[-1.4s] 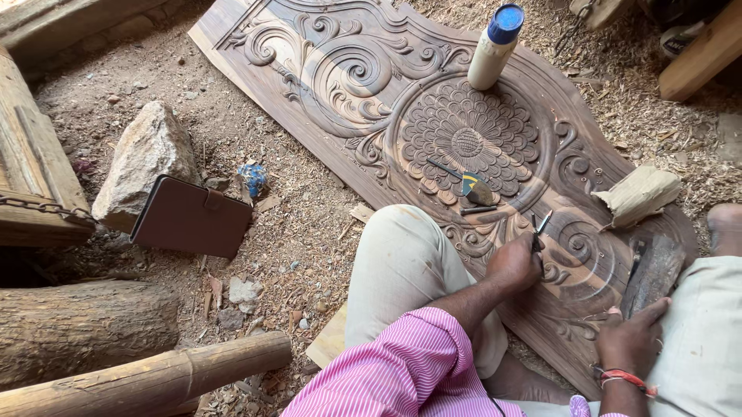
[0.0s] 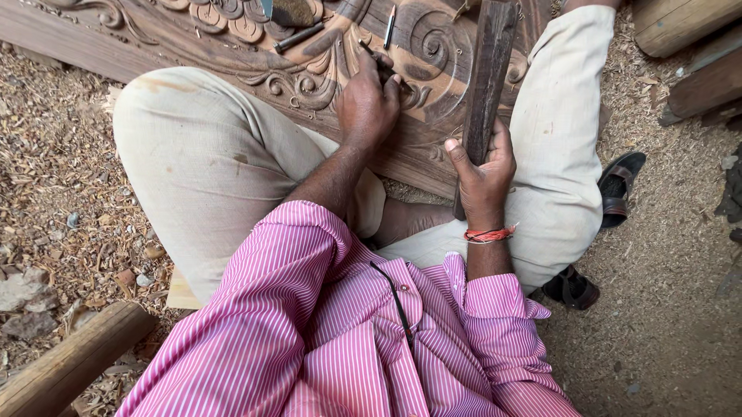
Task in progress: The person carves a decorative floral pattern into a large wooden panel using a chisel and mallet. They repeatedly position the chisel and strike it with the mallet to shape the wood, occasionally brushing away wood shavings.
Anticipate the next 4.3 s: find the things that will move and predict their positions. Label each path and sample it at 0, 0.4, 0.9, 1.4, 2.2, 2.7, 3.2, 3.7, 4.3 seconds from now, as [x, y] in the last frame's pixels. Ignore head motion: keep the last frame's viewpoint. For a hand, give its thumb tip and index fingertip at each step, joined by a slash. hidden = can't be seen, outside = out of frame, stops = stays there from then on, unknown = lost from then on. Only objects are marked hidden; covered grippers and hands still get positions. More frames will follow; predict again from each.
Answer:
dark wooden block mallet: [486, 93] [475, 73] [440, 40] [474, 34] [486, 32] [486, 38] [508, 51] [505, 64] [503, 77]
small dark metal chisel: [384, 65] [386, 66] [391, 62] [398, 50] [411, 44] [412, 47] [423, 52] [429, 53] [431, 62]
left hand: [394, 77]/[382, 63] [393, 80]/[382, 66] [395, 82]/[378, 54] [403, 72]/[390, 55] [409, 66]/[394, 52] [408, 70]/[402, 54] [406, 69]/[414, 52] [417, 72]/[417, 51] [422, 78]/[428, 62]
right hand: [449, 141]/[477, 112] [444, 131]/[482, 87] [440, 70]/[436, 14] [447, 52]/[463, 24] [473, 58]/[493, 25] [474, 59]/[495, 30] [488, 63]/[509, 25] [491, 97]/[509, 34] [490, 111]/[521, 52]

